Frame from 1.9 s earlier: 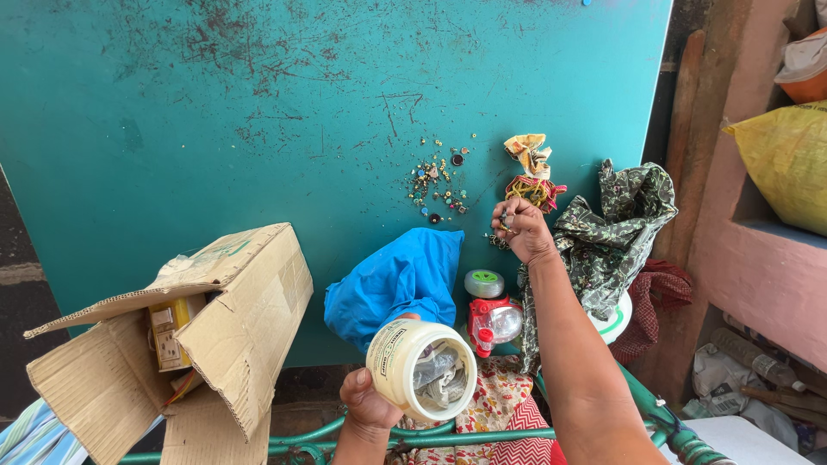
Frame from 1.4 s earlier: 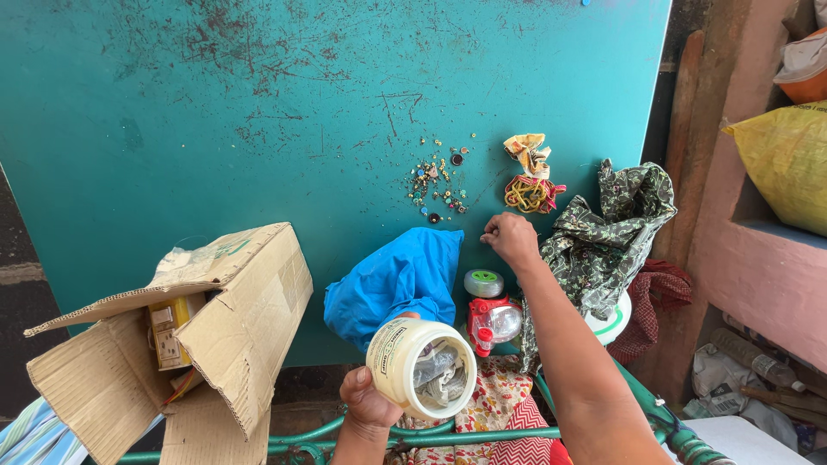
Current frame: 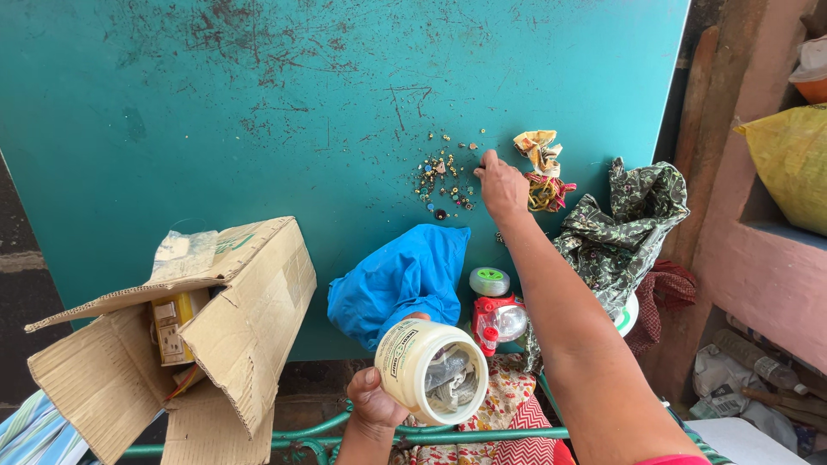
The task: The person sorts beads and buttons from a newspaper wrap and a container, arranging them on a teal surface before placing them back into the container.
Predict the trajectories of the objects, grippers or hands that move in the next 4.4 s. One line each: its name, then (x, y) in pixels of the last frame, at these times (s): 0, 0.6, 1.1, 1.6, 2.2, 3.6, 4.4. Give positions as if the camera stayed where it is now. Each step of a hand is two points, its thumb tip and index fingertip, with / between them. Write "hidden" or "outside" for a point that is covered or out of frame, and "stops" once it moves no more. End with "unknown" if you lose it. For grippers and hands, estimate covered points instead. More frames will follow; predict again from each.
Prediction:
round black button: (439, 214) (439, 214) (439, 214) (439, 214) (438, 217) (467, 216) hidden
right hand: (476, 170)/(488, 167) (478, 185)/(487, 174) (479, 203)/(488, 197) (444, 223)/(443, 211) (445, 220)/(439, 213) (450, 216)/(455, 214) (436, 202)/(441, 204)

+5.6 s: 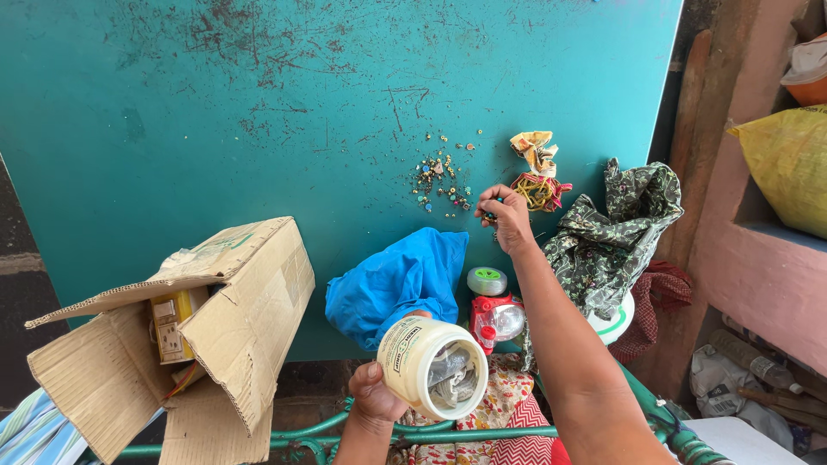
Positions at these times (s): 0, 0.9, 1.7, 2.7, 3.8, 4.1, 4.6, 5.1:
cream plastic jar: (433, 367) (421, 353) outside outside outside outside (443, 461) (447, 451)
yellow and red cord bundle: (539, 192) (539, 192) (539, 192) (539, 192) (539, 192) (539, 192) (539, 192) (501, 190)
dark beaded chain: (510, 233) (510, 233) (510, 233) (510, 233) (510, 233) (510, 233) (510, 233) (493, 209)
handful of turquoise and gold beads: (490, 216) (510, 273) outside outside outside outside (455, 464) (460, 458)
left hand: (373, 367)/(420, 318) (361, 354)/(409, 316) outside outside outside outside outside/(408, 425) outside/(415, 417)
right hand: (483, 202)/(485, 200) (544, 243)/(511, 247) outside outside outside (529, 276)/(532, 248) (500, 249)/(511, 172) (509, 207)/(502, 192)

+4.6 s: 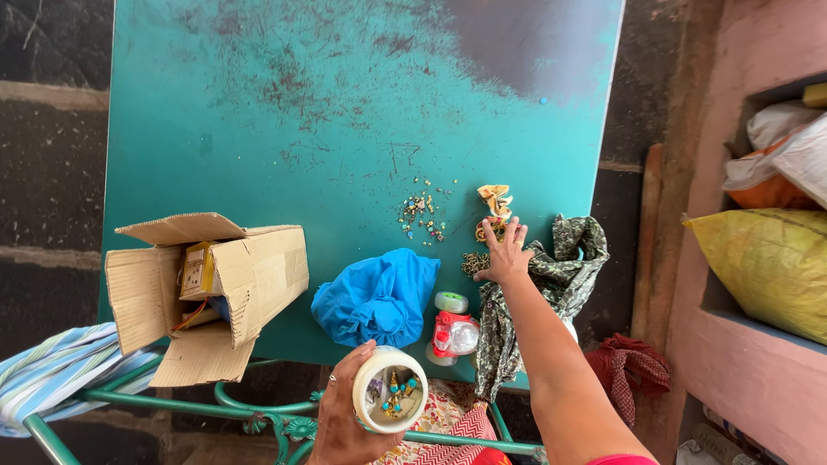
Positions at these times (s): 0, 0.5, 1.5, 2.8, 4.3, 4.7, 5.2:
cream plastic jar: (389, 390) (394, 384) (397, 414) outside outside outside outside
yellow and red cord bundle: (492, 231) (480, 236) (529, 305) outside outside outside outside
dark beaded chain: (474, 264) (474, 253) (513, 329) outside hidden hidden hidden
handful of turquoise and gold beads: (398, 394) (403, 391) (408, 418) hidden hidden hidden hidden
left hand: (410, 423)/(366, 349) (414, 416)/(372, 345) (407, 444)/(372, 378) outside outside outside outside
right hand: (475, 282)/(486, 219) (487, 253)/(481, 239) (522, 333)/(522, 306) outside outside outside outside

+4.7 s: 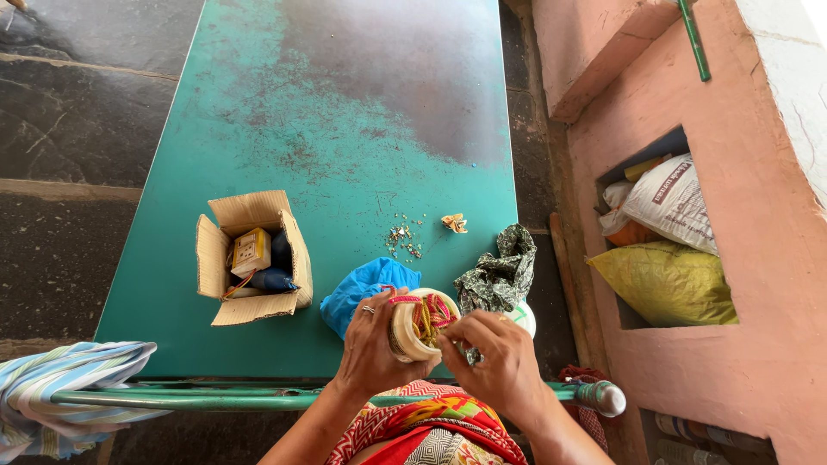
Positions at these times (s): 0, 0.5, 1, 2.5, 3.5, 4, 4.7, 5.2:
cream plastic jar: (424, 325) (433, 346) (423, 337) (419, 321) (398, 296) (393, 327) (398, 301) (407, 299)
crumpled newspaper wrap: (454, 223) (454, 223) (454, 223) (454, 223) (454, 223) (453, 228) (452, 234) (483, 231)
yellow and red cord bundle: (432, 316) (443, 339) (435, 333) (424, 319) (400, 300) (397, 333) (401, 306) (411, 299)
left hand: (435, 358)/(407, 297) (439, 378)/(427, 305) (433, 371)/(413, 299) (430, 353)/(401, 288) (414, 318)/(375, 269) (391, 332)/(370, 312) (414, 320)/(376, 279) (421, 323)/(387, 271)
right hand: (441, 339)/(452, 340) (423, 333)/(424, 299) (454, 349)/(431, 335) (428, 396)/(425, 318) (457, 249)/(464, 239) (451, 237)/(458, 230) (460, 235)/(460, 237) (496, 236)/(494, 233)

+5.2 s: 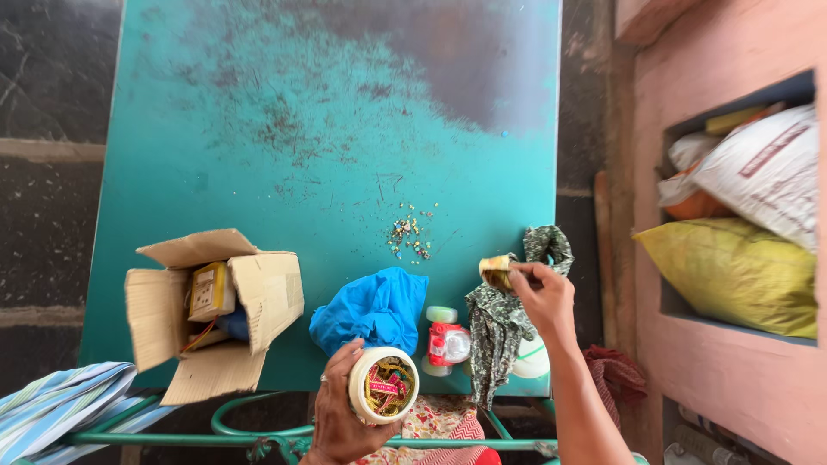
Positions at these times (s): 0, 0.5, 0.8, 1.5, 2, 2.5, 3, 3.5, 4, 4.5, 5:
cream plastic jar: (382, 385) outside outside outside outside outside outside outside outside outside outside
crumpled newspaper wrap: (498, 271) outside outside outside outside outside outside outside outside outside outside
yellow and red cord bundle: (388, 386) outside outside hidden hidden outside outside outside outside outside outside
left hand: (400, 413)/(356, 350) outside/(371, 449) outside outside outside outside outside outside outside outside outside
right hand: (516, 273)/(514, 265) outside outside outside outside outside outside outside outside outside outside

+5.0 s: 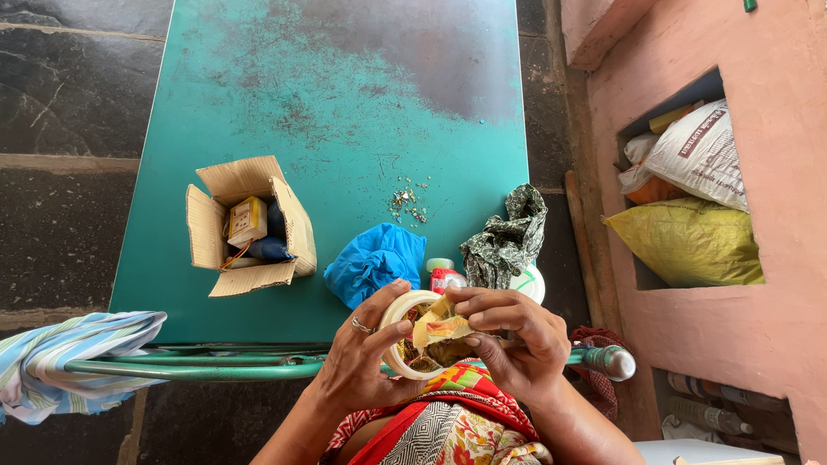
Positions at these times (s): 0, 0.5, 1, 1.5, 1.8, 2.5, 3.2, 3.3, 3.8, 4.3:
cream plastic jar: (419, 335) (420, 334) (410, 328) (370, 322) (372, 355) (405, 406) (410, 421) (410, 423) stops
crumpled newspaper wrap: (443, 329) (438, 327) (450, 313) (453, 229) (444, 227) (428, 227) (434, 225) (434, 222) (447, 221) (460, 213)
yellow and red cord bundle: (416, 349) (417, 351) (413, 331) (371, 324) (372, 360) (415, 418) (421, 433) (421, 434) (420, 437) (420, 441)
left hand: (431, 377)/(410, 322) (434, 377)/(407, 321) (425, 367)/(400, 311) (403, 343)/(339, 311) (341, 368)/(336, 351) (369, 402)/(368, 395) (370, 410)/(372, 410) stops
right hand: (461, 333)/(474, 321) (460, 326)/(472, 315) (467, 309)/(479, 301) (457, 219)/(462, 217) (443, 226)/(449, 222) (428, 218)/(432, 217) (439, 218)/(437, 219) (440, 217)/(438, 218) (449, 229)/(445, 220) (468, 214)/(468, 206)

